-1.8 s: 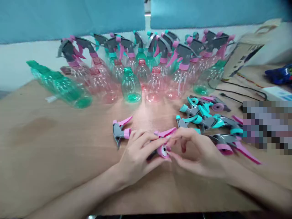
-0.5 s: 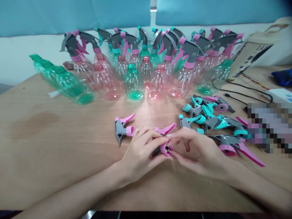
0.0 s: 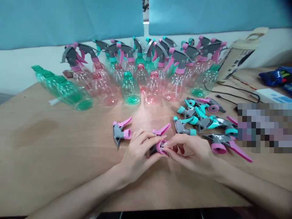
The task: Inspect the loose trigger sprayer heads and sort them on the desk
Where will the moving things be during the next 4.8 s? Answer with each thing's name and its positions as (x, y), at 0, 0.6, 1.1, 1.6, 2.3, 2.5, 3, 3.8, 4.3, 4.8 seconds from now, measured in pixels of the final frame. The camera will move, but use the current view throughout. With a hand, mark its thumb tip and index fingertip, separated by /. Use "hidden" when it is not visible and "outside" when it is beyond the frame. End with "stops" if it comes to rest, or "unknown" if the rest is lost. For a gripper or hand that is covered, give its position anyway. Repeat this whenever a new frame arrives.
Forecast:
gray sprayer head with pink collar: (158, 144) (179, 108) (192, 114) stops
gray sprayer head with pink collar: (120, 133) (120, 133) (120, 133) (123, 134) (163, 127) (161, 130) (158, 129) (163, 128) (165, 132) (166, 132)
white ring gasket: hidden hidden hidden hidden (164, 129) (164, 131) (161, 130) (164, 133) (167, 137) (167, 138)
left hand: (166, 154)/(166, 140) (188, 117)/(190, 106) (169, 117)/(171, 113) (128, 141)/(130, 130) (164, 133)/(164, 126) (163, 135)/(164, 129) (161, 134)/(163, 126) (163, 137)/(168, 126) (163, 139)/(170, 130) (165, 139)/(171, 135)
right hand: (167, 151)/(167, 149) (214, 103)/(221, 103) (185, 122)/(183, 123) (164, 144)/(164, 136) (171, 134)/(170, 128) (170, 136)/(168, 132) (167, 141)/(163, 128) (166, 145)/(163, 133) (167, 144)/(166, 137) (167, 145)/(164, 139)

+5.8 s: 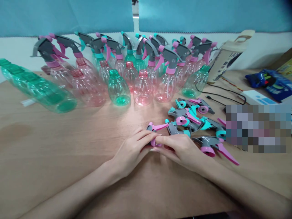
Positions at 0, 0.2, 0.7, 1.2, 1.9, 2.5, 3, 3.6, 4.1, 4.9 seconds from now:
gray sprayer head with pink collar: (154, 137) (153, 137) (153, 138) (149, 133) (148, 133) (151, 135) (155, 139) (154, 139) (154, 139) (153, 137)
white ring gasket: hidden hidden hidden (160, 143) (164, 133) (162, 140) (159, 143) (158, 142) (157, 142) (155, 140)
left hand: (156, 147)/(160, 140) (155, 146)/(159, 138) (157, 149)/(161, 142) (151, 141)/(155, 133) (150, 140)/(154, 131) (153, 143)/(157, 133) (157, 148)/(161, 137) (157, 148)/(161, 136) (156, 148)/(161, 135) (155, 146)/(159, 135)
right hand: (155, 150)/(156, 148) (158, 147)/(154, 147) (163, 146)/(158, 151) (168, 142)/(161, 144) (165, 137)/(170, 135) (164, 137)/(157, 140) (160, 143)/(162, 140) (166, 143)/(169, 136) (165, 145)/(165, 137) (165, 143)/(164, 136)

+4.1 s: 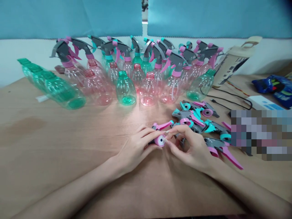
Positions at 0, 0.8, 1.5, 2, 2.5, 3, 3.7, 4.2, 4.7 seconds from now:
right hand: (169, 144)/(169, 136) (169, 142)/(169, 135) (167, 144)/(164, 135) (165, 143)/(164, 135) (168, 142)/(166, 132) (166, 142)/(162, 141) (164, 140)/(171, 136) (166, 139)/(163, 133) (171, 136)/(167, 128)

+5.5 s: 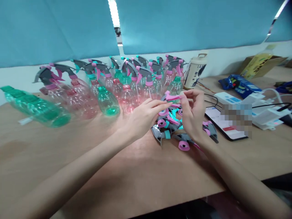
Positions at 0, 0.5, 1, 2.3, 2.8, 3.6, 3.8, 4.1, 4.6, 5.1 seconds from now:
gray sprayer head with pink collar: (172, 102) (174, 108) hidden hidden hidden hidden hidden hidden hidden hidden
gray sprayer head with teal collar: (159, 134) (159, 134) (163, 133) (154, 142) (151, 143) (147, 142) (137, 144) (132, 138) (132, 142) (132, 142)
pile of pink and teal sprayer heads: (181, 128) (181, 129) (180, 126) (166, 123) (167, 121) (167, 120) (167, 121) (166, 124) stops
left hand: (159, 114)/(171, 109) (157, 128)/(160, 125) (167, 130)/(165, 116) (151, 134)/(149, 120) (141, 141)/(144, 130) (149, 153)/(153, 145) (136, 149)/(141, 142) (132, 145)/(133, 136) (135, 148)/(136, 141) (134, 148)/(136, 143)
right hand: (184, 96)/(183, 95) (169, 105)/(172, 103) unknown

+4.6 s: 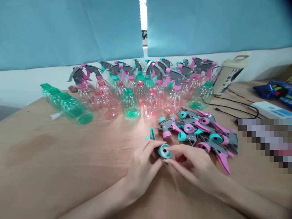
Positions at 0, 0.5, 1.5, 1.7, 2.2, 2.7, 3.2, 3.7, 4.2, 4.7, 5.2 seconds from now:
gray sprayer head with teal collar: (161, 149) (160, 150) (160, 148) (160, 148) (161, 149) (162, 147) (164, 148) (166, 150) (168, 151) (166, 150) (165, 148)
white ring gasket: (165, 151) (165, 151) (164, 149) (164, 148) (164, 150) (164, 149) (166, 150) (168, 152) (170, 153) (171, 153) (172, 152)
left hand: (163, 157)/(166, 150) (161, 156)/(164, 151) (161, 153)/(166, 145) (163, 156)/(166, 145) (165, 156)/(167, 147) (165, 154)/(169, 144) (166, 156)/(171, 145) (167, 157)/(174, 149) (168, 159)/(173, 152) (169, 159)/(176, 152) (169, 157)/(172, 150)
right hand: (171, 161)/(167, 152) (167, 165)/(165, 148) (169, 164)/(164, 148) (169, 164)/(164, 148) (168, 167)/(165, 149) (168, 164)/(165, 148) (169, 161)/(168, 150) (170, 163)/(168, 151) (170, 165)/(166, 153) (171, 163)/(174, 163) (172, 155)/(177, 156)

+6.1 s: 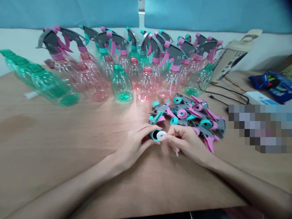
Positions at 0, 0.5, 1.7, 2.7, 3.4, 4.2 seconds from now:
gray sprayer head with teal collar: (155, 134) (156, 136) (157, 137) (156, 138) (155, 143) (155, 137)
white ring gasket: (162, 136) (160, 139) (159, 140) (159, 141) (158, 146) (157, 139)
left hand: (157, 140)/(161, 133) (158, 143)/(163, 136) (161, 146)/(164, 138) (159, 146)/(166, 138) (158, 155)/(163, 152) (159, 148)/(166, 134)
right hand: (161, 139)/(169, 145) (160, 136)/(176, 147) (169, 143)/(169, 138) (166, 143)/(159, 135) (164, 147)/(156, 141) (162, 144)/(164, 136)

